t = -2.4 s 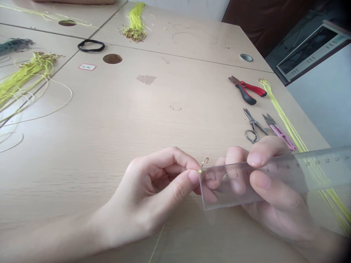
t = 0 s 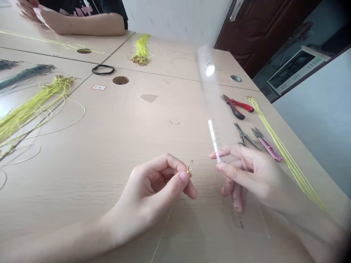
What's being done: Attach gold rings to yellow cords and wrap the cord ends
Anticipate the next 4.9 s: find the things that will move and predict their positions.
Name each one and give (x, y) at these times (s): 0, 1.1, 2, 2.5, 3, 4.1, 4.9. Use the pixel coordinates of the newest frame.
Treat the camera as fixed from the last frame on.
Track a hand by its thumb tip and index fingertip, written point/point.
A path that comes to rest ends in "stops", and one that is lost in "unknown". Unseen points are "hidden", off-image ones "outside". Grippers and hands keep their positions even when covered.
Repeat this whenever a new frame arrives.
clear plastic ruler: (226, 139) (198, 136) stops
yellow cord with gold ring: (188, 172) (196, 188) (199, 188) (201, 193) (204, 203) stops
left hand: (189, 172)/(188, 186) (188, 191)/(190, 202) (195, 191)/(195, 202) (195, 194)/(197, 204) (196, 206)/(196, 221) (195, 204)/(201, 219) (197, 204)/(200, 218)
right hand: (214, 163)/(209, 157) (200, 180)/(205, 192) (202, 184)/(208, 197) (203, 197)/(211, 206) (205, 209)/(214, 214) (206, 205)/(211, 211) (206, 206)/(211, 215)

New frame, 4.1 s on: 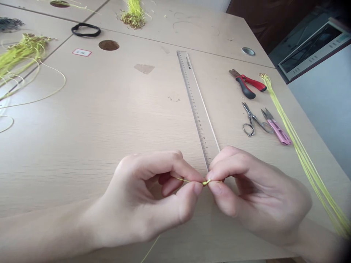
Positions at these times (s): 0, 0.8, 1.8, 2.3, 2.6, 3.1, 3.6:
right hand: (206, 185)/(213, 191) (207, 187)/(213, 196) (206, 186)/(214, 193) (208, 188)/(216, 199) (207, 188)/(215, 198) (208, 189)/(218, 203) (210, 188)/(221, 202)

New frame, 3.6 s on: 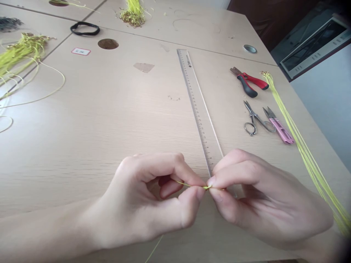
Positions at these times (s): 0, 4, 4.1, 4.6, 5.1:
left hand: (196, 190)/(197, 203) outside/(204, 245) (120, 165)/(133, 159) (4, 24)/(4, 24) (50, 41)/(46, 36)
right hand: (212, 189)/(222, 204) (175, 108)/(174, 109) (177, 110)/(176, 114) (181, 111)/(176, 116) (182, 111)/(175, 116)

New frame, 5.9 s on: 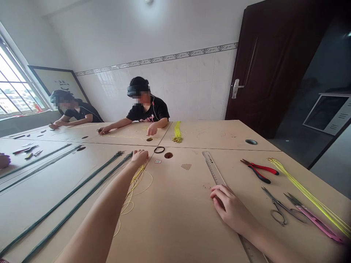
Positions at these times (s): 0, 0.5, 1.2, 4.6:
right hand: (217, 198)/(212, 200) (217, 197)/(212, 201) (217, 198)/(212, 200) (208, 196)/(207, 190)

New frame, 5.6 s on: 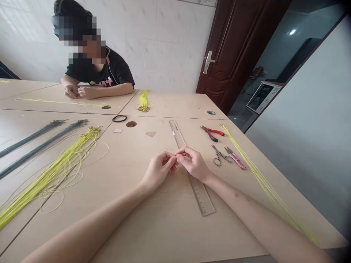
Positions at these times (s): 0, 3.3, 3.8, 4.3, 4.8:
yellow cord with gold ring: (175, 156) (172, 170) (172, 174) (163, 203) (174, 169)

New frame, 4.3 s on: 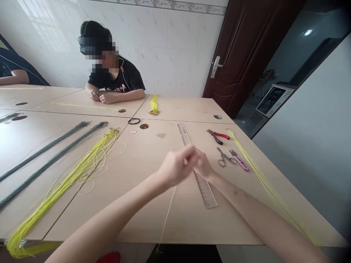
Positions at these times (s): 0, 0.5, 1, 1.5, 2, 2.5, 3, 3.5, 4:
yellow cord with gold ring: (174, 191) (183, 166) (179, 161) (181, 163) (180, 163) (181, 163) (181, 164) (185, 165) (185, 166)
red and black pliers: (218, 136) (218, 136) (218, 136) (218, 136) (218, 136) (214, 133) (203, 150) (199, 166) (198, 167)
left hand: (205, 158)/(194, 164) (182, 159)/(186, 164) (181, 160)/(181, 166) (182, 163)/(183, 170) (181, 162)/(179, 170) (181, 160)/(178, 170) (182, 161)/(180, 169) (183, 163)/(184, 169) (184, 164)/(184, 170)
right hand: (184, 152)/(182, 152) (188, 156)/(184, 159) (185, 158)/(183, 154) (185, 161)/(184, 165) (219, 140)/(219, 144) (213, 132)/(214, 130) (207, 143)/(192, 154) (199, 167)/(198, 165) (200, 165)/(198, 164)

